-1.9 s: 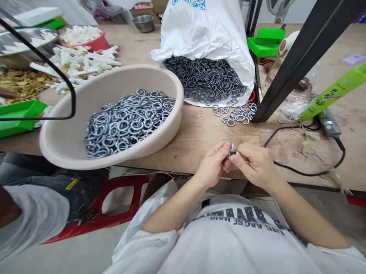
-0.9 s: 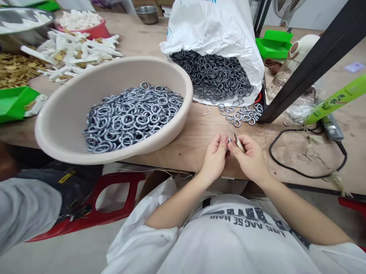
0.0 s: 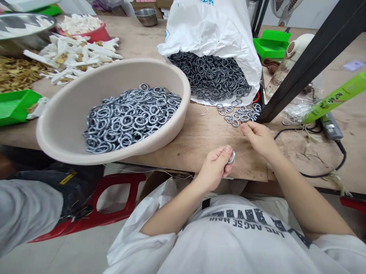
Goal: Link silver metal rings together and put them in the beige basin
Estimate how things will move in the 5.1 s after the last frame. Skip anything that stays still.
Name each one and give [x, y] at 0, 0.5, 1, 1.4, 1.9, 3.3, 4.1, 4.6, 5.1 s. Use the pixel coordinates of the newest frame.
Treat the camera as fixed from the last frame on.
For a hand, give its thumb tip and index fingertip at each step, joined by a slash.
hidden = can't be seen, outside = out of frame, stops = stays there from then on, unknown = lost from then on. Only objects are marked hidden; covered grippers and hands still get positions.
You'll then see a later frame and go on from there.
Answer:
small knife with cream handle: [242, 126] [242, 127] [243, 141] [240, 149] [235, 122] [241, 148] [237, 149] [229, 118] [241, 132]
bunch of silver metal rings: [231, 157] [213, 147] [231, 155] [232, 152] [222, 151] [233, 151] [229, 153] [215, 151] [227, 152]
left hand: [230, 144]/[228, 159] [217, 134]/[220, 139] [235, 140]/[234, 155] [235, 137]/[233, 154] [227, 143]/[230, 145] [237, 138]/[234, 153] [234, 141]/[231, 154] [218, 141]/[222, 140] [232, 138]/[233, 149]
right hand: [238, 128]/[244, 138] [233, 130]/[238, 137] [234, 144]/[234, 146] [236, 153]/[243, 161] [231, 127]/[234, 122] [240, 151]/[241, 160] [234, 152]/[239, 160] [226, 119]/[229, 118] [230, 133]/[233, 141]

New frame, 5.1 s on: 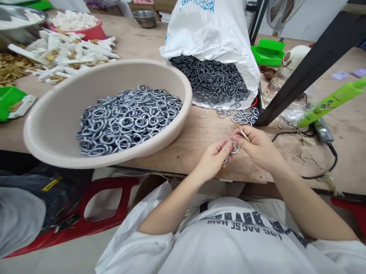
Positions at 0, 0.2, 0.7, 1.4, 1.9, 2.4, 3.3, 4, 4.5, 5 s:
small knife with cream handle: [244, 135] [243, 148] [244, 153] [228, 114] [237, 114] [252, 143] [261, 148] [242, 158] [233, 122] [246, 152]
bunch of silver metal rings: [229, 155] [230, 158] [235, 158] [225, 157] [212, 150] hidden hidden hidden hidden hidden
bunch of silver metal rings: hidden hidden hidden hidden [230, 123] [240, 142] [241, 153] [239, 152] [220, 148] [233, 154]
left hand: [234, 141]/[235, 152] [235, 143]/[236, 155] [239, 143]/[236, 157] [230, 145]/[234, 147] [215, 138]/[214, 138] [166, 88]/[163, 86] [243, 147]/[241, 162] [241, 147]/[237, 159] [223, 143]/[225, 152] [233, 144]/[235, 147]
right hand: [233, 136]/[236, 144] [234, 149]/[234, 145] [243, 156]/[243, 163] [222, 118]/[226, 115] [232, 119]/[232, 120] [245, 144]/[242, 143] [250, 150]/[245, 152] [237, 162]/[242, 170] [230, 124]/[233, 122] [235, 151]/[236, 151]

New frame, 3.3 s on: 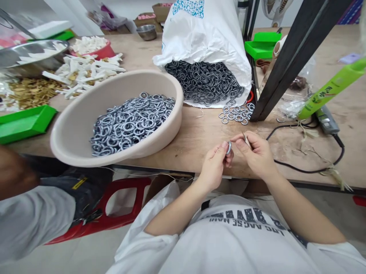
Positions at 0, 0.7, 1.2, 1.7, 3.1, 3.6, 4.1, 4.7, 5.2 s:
small knife with cream handle: [247, 142] [231, 153] [227, 120] [235, 147] [237, 134] [220, 115] [230, 139] [224, 149] [229, 113]
bunch of silver metal rings: [228, 148] [227, 148] [208, 144] [222, 150] [224, 158] [201, 150] [218, 151] [218, 148] [212, 151]
left hand: [228, 142]/[229, 157] [227, 142]/[226, 155] [209, 140]/[214, 148] [221, 140]/[225, 143] [223, 143]/[223, 156] [201, 135]/[206, 143] [220, 137]/[222, 150] [216, 133]/[220, 151] [215, 139]/[215, 153]
right hand: [235, 145]/[232, 147] [225, 157]/[232, 165] [224, 122]/[228, 120] [223, 147]/[225, 147] [235, 140]/[239, 150] [219, 117]/[221, 117] [218, 141]/[219, 143] [222, 153]/[228, 159] [224, 114]/[232, 118]

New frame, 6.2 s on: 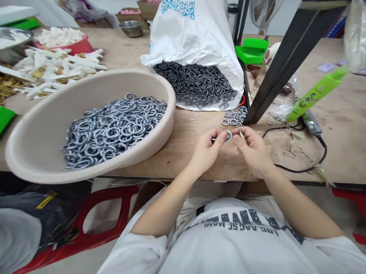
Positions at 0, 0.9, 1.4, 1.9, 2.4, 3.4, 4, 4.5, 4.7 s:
small knife with cream handle: [242, 137] [239, 140] [237, 135] [232, 150] [223, 120] [228, 154] [228, 120] [225, 123] [227, 138]
bunch of silver metal rings: [217, 139] [222, 151] [227, 155] [223, 152] [208, 151] [219, 153] [222, 168] [200, 153] [214, 147]
left hand: [229, 135]/[227, 143] [225, 136]/[225, 150] [230, 142]/[227, 154] [227, 144]/[224, 157] [211, 147]/[215, 142] [218, 141]/[219, 155] [224, 155]/[221, 169] [203, 138]/[207, 144] [213, 139]/[217, 149]
right hand: [233, 135]/[232, 135] [232, 143]/[232, 150] [236, 140]/[243, 152] [229, 150]/[235, 161] [222, 122]/[226, 120] [225, 160]/[236, 165] [224, 124]/[231, 129] [216, 126]/[220, 135] [216, 139]/[219, 147]

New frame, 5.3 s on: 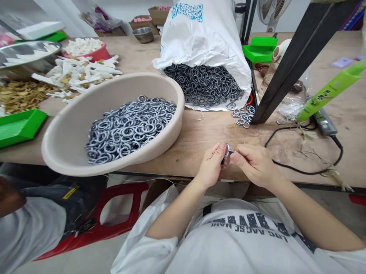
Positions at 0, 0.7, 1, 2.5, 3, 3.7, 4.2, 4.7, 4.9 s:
small knife with cream handle: [233, 153] [239, 118] [240, 140] [236, 153] [243, 125] [243, 140] [244, 139] [238, 150] [246, 126]
bunch of silver metal rings: [226, 155] [207, 153] [225, 152] [227, 157] [223, 159] [222, 150] [230, 156] [230, 157] [229, 162]
left hand: [228, 145]/[227, 161] [209, 136]/[212, 144] [225, 139]/[229, 146] [229, 145]/[229, 157] [228, 150]/[231, 149] [230, 143]/[232, 153] [235, 144]/[233, 155] [236, 147]/[233, 156] [236, 151]/[232, 161]
right hand: [232, 153]/[242, 163] [236, 122]/[238, 125] [228, 138]/[227, 146] [231, 158]/[240, 164] [244, 127]/[248, 125] [235, 139]/[234, 147] [238, 143]/[240, 151] [237, 149]/[243, 158] [245, 126]/[248, 137]

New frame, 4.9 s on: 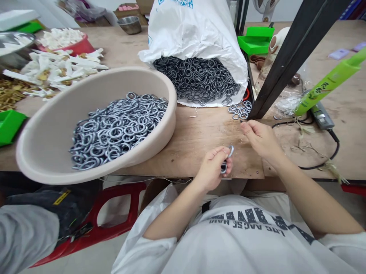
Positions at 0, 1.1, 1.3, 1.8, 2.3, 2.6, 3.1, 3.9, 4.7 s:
small knife with cream handle: [242, 123] [235, 142] [235, 140] [231, 151] [227, 110] [230, 114] [244, 133] [239, 138] [241, 134]
bunch of silver metal rings: [226, 161] [224, 160] [222, 156] [223, 157] [214, 157] [201, 153] [212, 144] [223, 157] [215, 153]
left hand: [232, 150]/[229, 160] [227, 140]/[228, 149] [224, 139]/[226, 151] [225, 142]/[226, 152] [217, 143]/[221, 142] [206, 137]/[206, 141] [224, 137]/[223, 139] [229, 141]/[228, 150] [222, 141]/[223, 138]
right hand: [241, 123]/[245, 134] [227, 145]/[226, 142] [231, 144]/[231, 150] [228, 155]/[235, 162] [225, 115]/[231, 111] [227, 118]/[230, 119] [232, 134]/[232, 132] [233, 142]/[236, 151] [237, 138]/[240, 135]

